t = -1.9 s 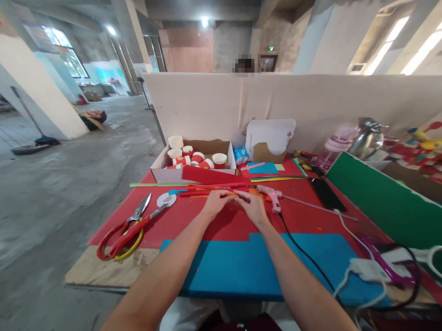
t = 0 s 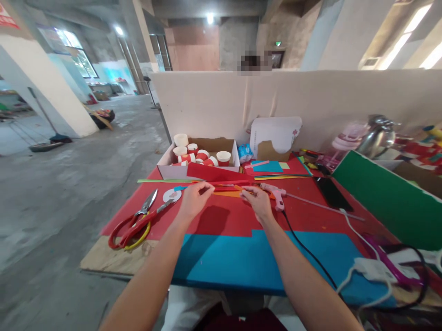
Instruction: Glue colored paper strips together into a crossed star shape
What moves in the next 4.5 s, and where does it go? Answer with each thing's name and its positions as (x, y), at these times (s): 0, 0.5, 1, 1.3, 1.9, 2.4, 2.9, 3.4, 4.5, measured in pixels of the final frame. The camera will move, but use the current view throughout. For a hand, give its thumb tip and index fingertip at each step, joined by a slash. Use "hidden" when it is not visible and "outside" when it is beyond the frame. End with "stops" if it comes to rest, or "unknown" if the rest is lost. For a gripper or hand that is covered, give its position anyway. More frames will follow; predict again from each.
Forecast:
scissors with red and yellow handles: (135, 221) (135, 221) (135, 221) (135, 221) (137, 213) (218, 213) (223, 211) stops
red utility knife: (147, 220) (148, 219) (162, 223) (171, 226) stops
short orange paper strip: (238, 189) (245, 185) (243, 186) (242, 187) (251, 182) (248, 184) (245, 186) (244, 185) (242, 189)
left hand: (213, 187)/(214, 190) (137, 224)/(142, 222) unknown
right hand: (241, 190)/(242, 188) (246, 189)/(247, 187) (244, 188)/(246, 189) (244, 189)/(246, 188) (250, 187)/(250, 183) (249, 186)/(250, 182) (247, 188)/(247, 184) stops

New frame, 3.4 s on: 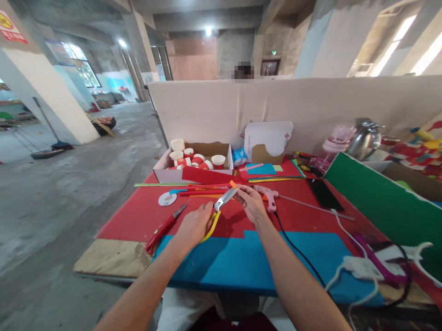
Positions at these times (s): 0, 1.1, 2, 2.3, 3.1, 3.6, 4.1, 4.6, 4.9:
scissors with red and yellow handles: (214, 211) (214, 212) (216, 233) stops
red utility knife: (165, 227) (165, 227) (165, 227) (165, 227) (165, 227) (165, 227) (186, 199) (182, 201) (182, 201)
short orange paper strip: (235, 187) (235, 190) (236, 190) (233, 190) (228, 192) (234, 192) (234, 191) (236, 192) (231, 193)
left hand: (210, 217)/(213, 208) (211, 217)/(212, 210) (219, 196)/(221, 198) (226, 190)/(228, 186) (232, 196)/(230, 196) (205, 201)/(204, 201) (195, 199)/(200, 198) (226, 193)/(229, 192) (229, 195)/(231, 196)
right hand: (237, 189)/(238, 187) (236, 190)/(238, 188) (238, 190)/(240, 187) (233, 193)/(237, 189) (226, 197)/(230, 194) (233, 191)/(233, 192) (232, 193)/(234, 190) (239, 190)/(238, 189) (236, 191)/(235, 192)

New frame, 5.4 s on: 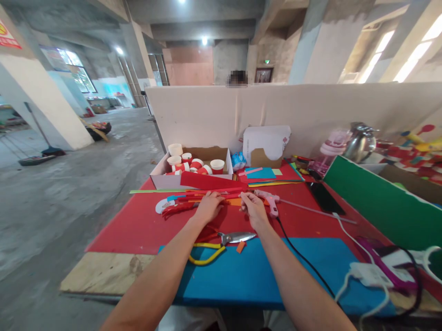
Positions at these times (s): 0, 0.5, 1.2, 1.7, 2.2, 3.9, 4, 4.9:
wide red paper sheet: (209, 181) (209, 181) (209, 181) (209, 181) (209, 181) (209, 181) (209, 181) (204, 202)
left hand: (221, 205)/(226, 200) (227, 201)/(234, 195) (225, 198)/(231, 194) (230, 202)/(230, 197) (228, 200)/(229, 195) (223, 193)/(226, 192) (222, 192)/(226, 189) (222, 206)/(227, 199)
right hand: (242, 192)/(242, 198) (232, 200)/(231, 197) (238, 193)/(235, 199) (231, 201)/(232, 196) (234, 197)/(233, 198) (238, 184)/(232, 183) (237, 190)/(230, 188) unknown

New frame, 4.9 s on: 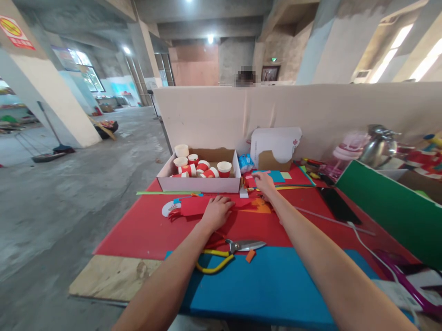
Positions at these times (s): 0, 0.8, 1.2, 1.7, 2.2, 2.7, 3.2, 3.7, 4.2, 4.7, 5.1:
wide red paper sheet: (211, 206) (211, 206) (211, 207) (211, 206) (211, 206) (211, 205) (214, 202) (216, 187) stops
pink paper strip: (262, 172) (262, 172) (262, 172) (262, 172) (262, 172) (254, 172) (267, 192) (246, 225) (242, 216) (243, 217) (237, 207)
small yellow-orange paper scrap: hidden (251, 188) (251, 196) (256, 201) (256, 201) hidden hidden hidden hidden hidden hidden
left hand: (229, 211)/(234, 204) (229, 211)/(234, 203) (229, 211)/(235, 203) (229, 211)/(234, 203) (229, 211)/(234, 203) (230, 211)/(235, 203) (230, 199)/(236, 193) (239, 204)/(239, 204) (234, 200)/(232, 204) stops

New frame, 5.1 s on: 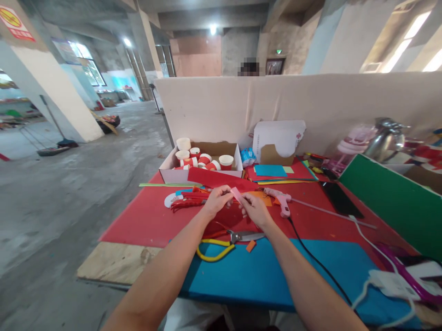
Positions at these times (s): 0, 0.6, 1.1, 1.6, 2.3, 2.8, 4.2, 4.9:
pink paper strip: (240, 199) (194, 183) (216, 190) (204, 181) (212, 189) (215, 193) (219, 197) (209, 193)
long orange paper strip: (258, 194) (247, 194) (244, 196) (237, 195) (236, 196) (235, 196) (244, 196) (238, 194)
left hand: (237, 194)/(234, 198) (190, 162)/(199, 166) (212, 192)/(215, 193) (207, 185)/(208, 179) (216, 186)/(217, 189) (214, 191)/(216, 193) (234, 189)/(230, 193) (222, 181)/(216, 187)
right hand: (238, 197)/(239, 203) (273, 181)/(265, 185) (280, 180)/(271, 185) (267, 182)/(261, 188) (252, 188)/(248, 193) (250, 190)/(248, 195) (237, 200)/(237, 209) (225, 246)/(224, 246)

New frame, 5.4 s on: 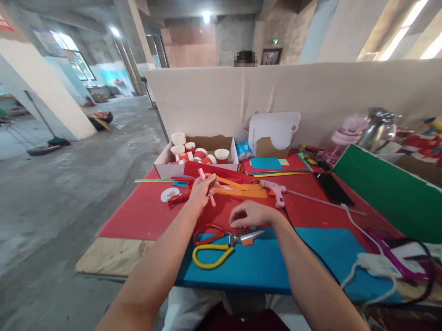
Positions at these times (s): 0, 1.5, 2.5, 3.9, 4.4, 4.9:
scissors with red and yellow handles: (224, 242) (226, 243) (237, 250) stops
pink paper strip: (207, 187) (247, 215) (236, 196) (230, 200) (230, 206) (231, 210)
long orange paper strip: (235, 185) (257, 180) (245, 184) hidden (254, 198) (254, 199)
left hand: (219, 174)/(213, 181) (254, 232)/(251, 225) (244, 207)/(239, 205) (240, 182)/(242, 191) (238, 184)/(244, 196) (245, 189)/(239, 196)
right hand: (229, 223)/(229, 226) (254, 180)/(253, 180) (245, 184)/(245, 187) unknown

